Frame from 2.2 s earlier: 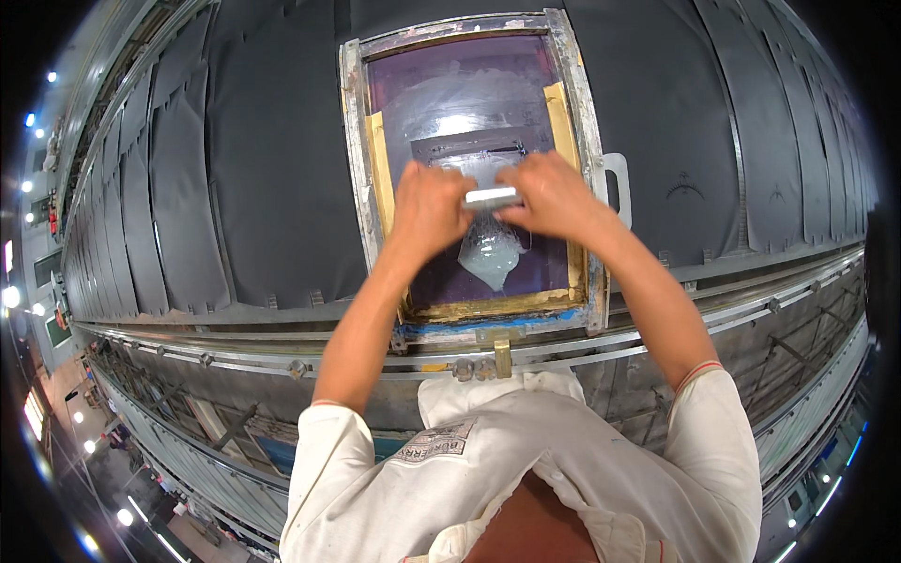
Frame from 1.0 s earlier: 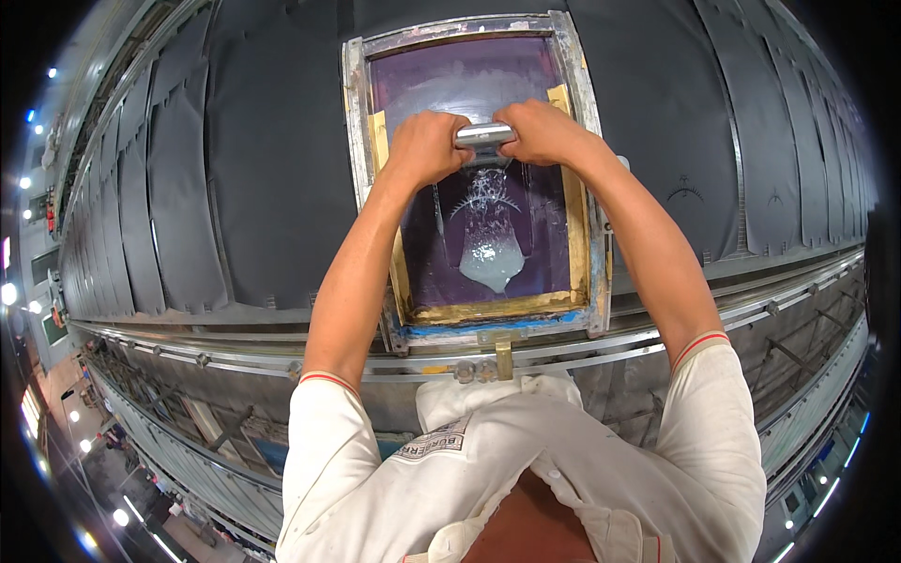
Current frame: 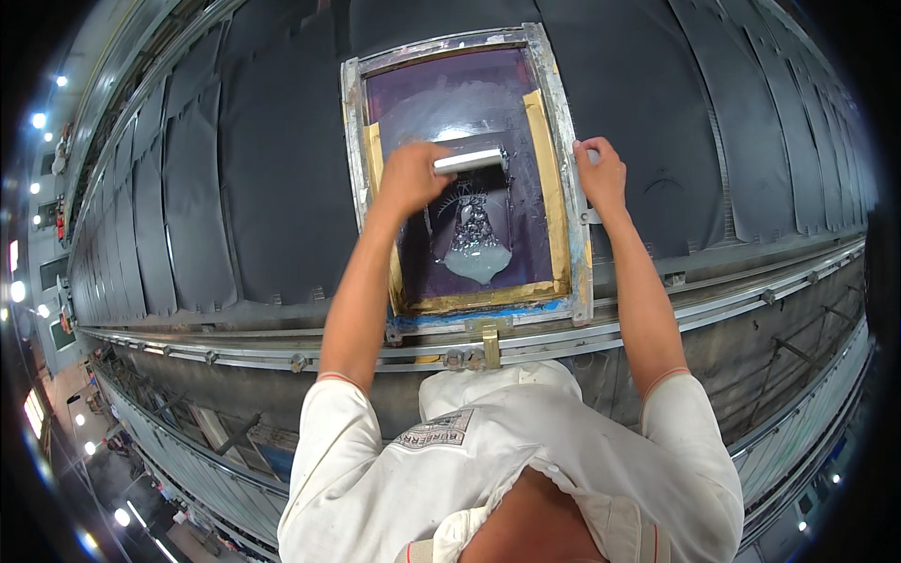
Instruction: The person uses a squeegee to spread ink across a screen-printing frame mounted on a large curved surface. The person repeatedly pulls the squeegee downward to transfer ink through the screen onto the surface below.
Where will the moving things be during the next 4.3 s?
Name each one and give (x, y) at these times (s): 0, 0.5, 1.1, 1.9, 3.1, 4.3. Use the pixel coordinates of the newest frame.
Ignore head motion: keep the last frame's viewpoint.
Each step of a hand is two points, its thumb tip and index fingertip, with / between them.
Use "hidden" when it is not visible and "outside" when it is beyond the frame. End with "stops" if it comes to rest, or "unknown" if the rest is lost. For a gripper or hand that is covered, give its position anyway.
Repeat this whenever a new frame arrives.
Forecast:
metal-handled squeegee: (465, 163) (425, 270) (475, 261) (463, 245) (447, 137) (473, 303)
screen-printing frame with purple mesh: (469, 179) (426, 177) (465, 182) (444, 170) (444, 170) (456, 192)
left hand: (442, 180)/(448, 162) (412, 284)/(420, 263) (464, 269)/(460, 259) (443, 246)/(448, 234) (436, 153)/(431, 145) (446, 302)/(459, 283)
right hand: (572, 143)/(580, 148) (557, 142)/(564, 142) (581, 147)/(586, 148) (488, 243)/(482, 230) (469, 149)/(469, 137) (589, 134)/(597, 143)

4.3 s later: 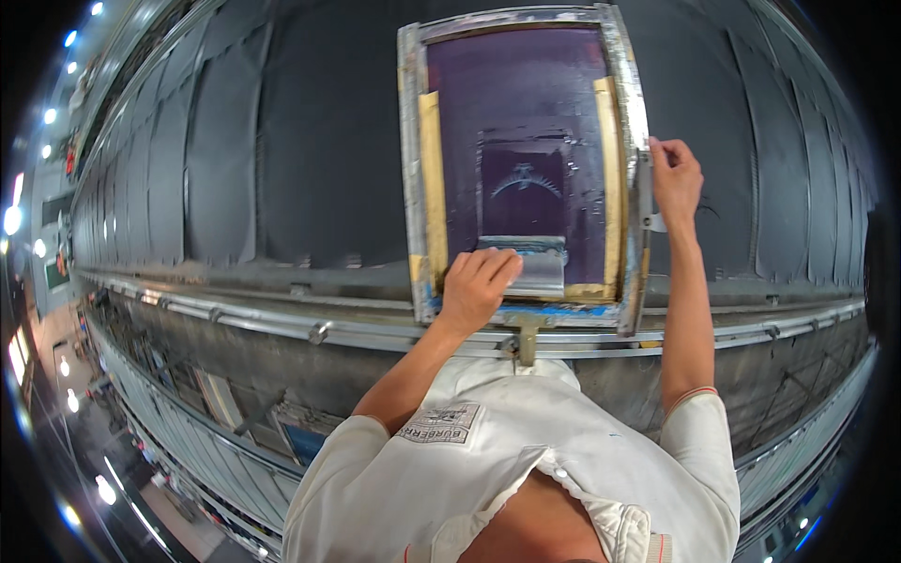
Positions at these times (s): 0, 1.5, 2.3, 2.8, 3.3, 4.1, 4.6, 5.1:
metal-handled squeegee: (524, 273) (514, 140) (515, 141) (521, 187) (520, 135) (560, 169) (504, 260) (545, 208)
screen-printing frame with purple mesh: (522, 166) (507, 156) (507, 156) (507, 156) (507, 156) (542, 163) (499, 178) (533, 185)
left hand: (497, 269)/(515, 251) (501, 154)/(504, 142) (503, 156)/(497, 150) (505, 191)/(504, 182) (510, 148)/(505, 140) (533, 196)/(548, 178) (483, 266)/(494, 250) (530, 219)/(525, 206)
right hand: (651, 134)/(656, 145) (535, 155)/(538, 143) (535, 158)/(537, 146) (539, 193)/(539, 183) (537, 148)/(538, 136) (667, 146)/(671, 152) (616, 164)/(619, 170) (637, 174)/(651, 174)

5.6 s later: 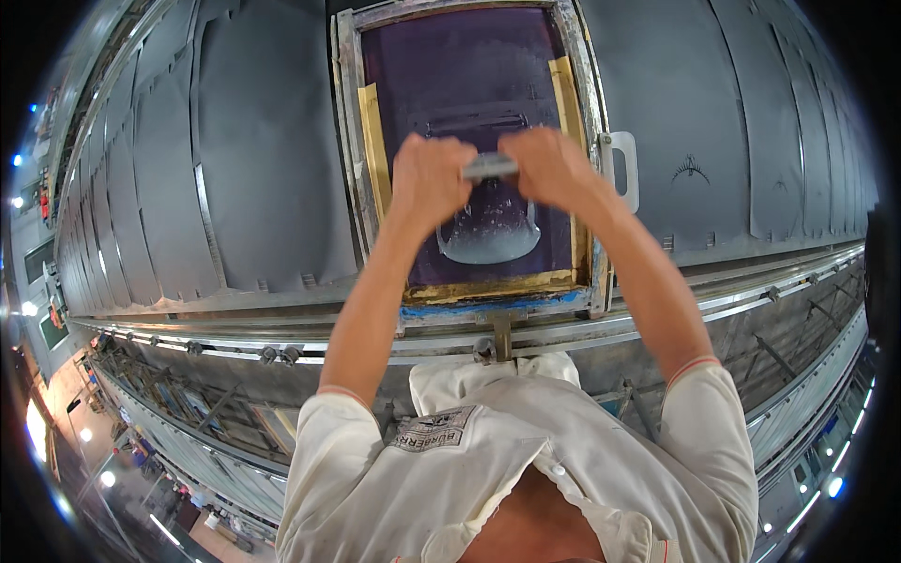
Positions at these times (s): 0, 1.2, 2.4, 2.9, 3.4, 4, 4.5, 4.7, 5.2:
metal-handled squeegee: (489, 167) (486, 143) (484, 102) (501, 244) (501, 160) (461, 300) (547, 286) (516, 208) (493, 194)
screen-printing frame with purple mesh: (473, 155) (473, 155) (473, 155) (473, 155) (487, 178) (452, 173) (528, 176) (502, 153) (478, 152)
left hand: (472, 175)/(466, 168) (472, 156)/(461, 151) (468, 121)/(462, 112) (479, 246)/(485, 236) (486, 183)/(477, 165) (431, 312)/(443, 292) (527, 293)/(535, 282) (499, 222)/(495, 207) (475, 196)/(479, 184)
right hand: (515, 172)/(515, 161) (506, 157)/(513, 143) (507, 117)/(509, 107) (511, 253)/(517, 231) (640, 151)/(644, 155) (610, 156)/(611, 156) (657, 167)/(656, 165) (642, 136)/(651, 134) (526, 198)/(524, 186)

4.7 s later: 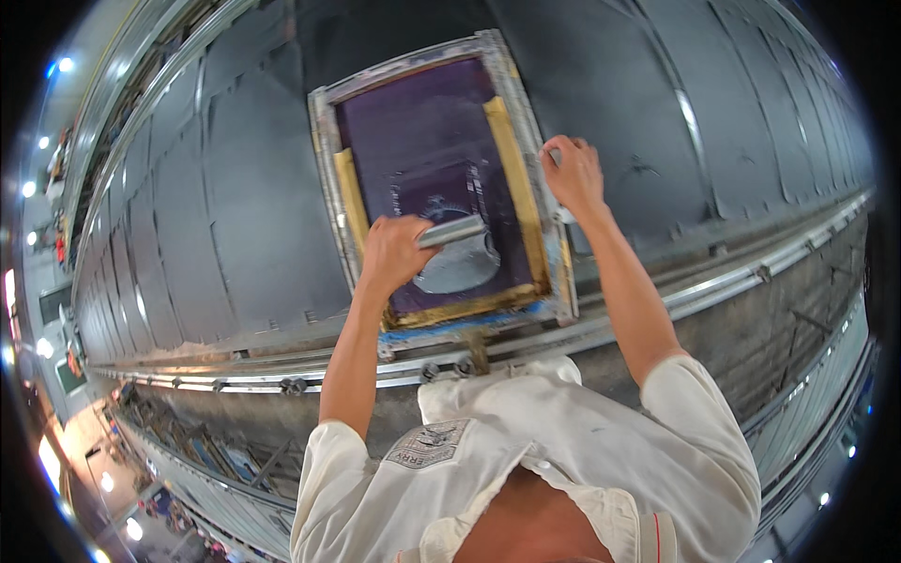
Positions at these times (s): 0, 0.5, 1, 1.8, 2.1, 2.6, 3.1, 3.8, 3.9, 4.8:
metal-handled squeegee: (446, 232) (430, 226) (412, 161) (432, 233) (412, 168) (435, 253) (417, 156) (417, 176) (415, 174) (446, 275)
left hand: (434, 246)/(430, 235) (415, 230)/(415, 220) (404, 177)/(393, 172) (423, 244)/(412, 237) (399, 180)/(397, 178) (419, 259)/(418, 249) (408, 171)/(397, 167) (406, 189)/(400, 178) (399, 189)/(400, 175) (428, 287)/(431, 271)
right hand: (540, 147)/(552, 143) (458, 224)/(454, 215) (433, 170)/(436, 159) (456, 237)/(458, 226) (437, 175)/(434, 164) (463, 250)/(457, 242) (436, 162)/(438, 154) (530, 139)/(543, 141) (526, 135)/(538, 140) (526, 148)/(531, 150)

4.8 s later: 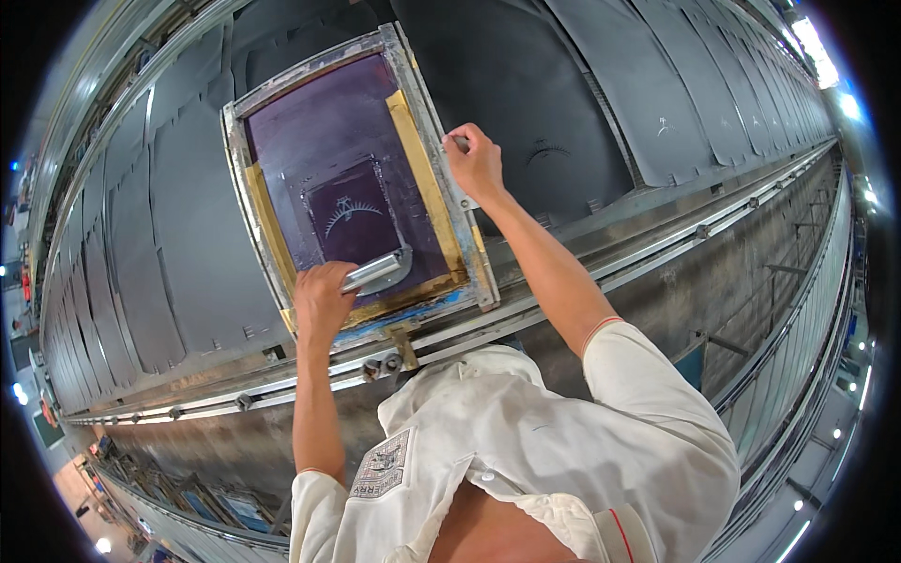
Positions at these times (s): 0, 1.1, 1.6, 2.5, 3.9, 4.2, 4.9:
metal-handled squeegee: (369, 273) (365, 246) (378, 271) (376, 246) (370, 275) (340, 190) (355, 225)
left hand: (353, 286)/(353, 269) (353, 256)/(347, 249) (351, 277)/(359, 265) (362, 256)/(355, 249) (356, 290)/(350, 277) (330, 210)/(322, 193) (340, 237)/(335, 229)
right hand: (445, 138)/(451, 140) (389, 248)/(389, 238) (402, 262)/(390, 251) (399, 252)/(396, 237) (444, 136)/(455, 141) (370, 153)/(386, 138) (376, 227)/(374, 217)

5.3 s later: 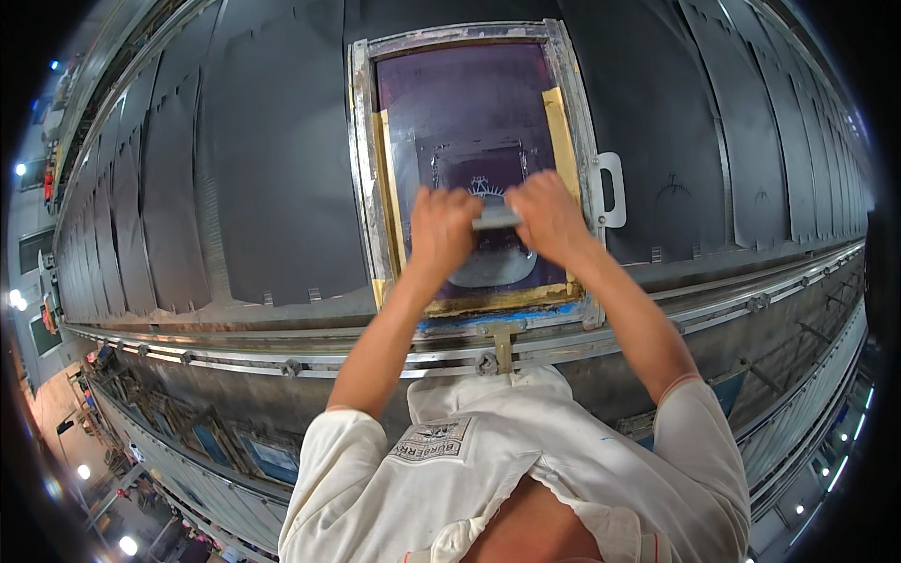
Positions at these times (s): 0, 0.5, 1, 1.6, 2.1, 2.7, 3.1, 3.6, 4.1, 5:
metal-handled squeegee: (494, 217) (486, 134) (501, 251) (490, 228) (367, 277) (452, 196) (464, 173) (465, 162) (490, 276) (490, 259)
screen-printing frame with purple mesh: (476, 175) (476, 175) (476, 175) (475, 173) (361, 192) (457, 190) stops
left hand: (466, 220)/(476, 213) (469, 152)/(460, 136) (481, 258)/(479, 245) (452, 238)/(474, 214) (346, 287)/(352, 270) (437, 216)/(431, 195) (451, 190)/(447, 172) (451, 176)/(448, 156) (460, 286)/(473, 272) (469, 263)/(469, 251)
right hand: (520, 219)/(515, 205) (505, 147)/(510, 136) (517, 260)/(517, 243) (600, 140)/(604, 151) (466, 152)/(475, 152) (504, 150)/(518, 139) (489, 181)/(488, 169) (489, 169)/(491, 156) (514, 278)/(506, 263) (510, 263)/(506, 246)

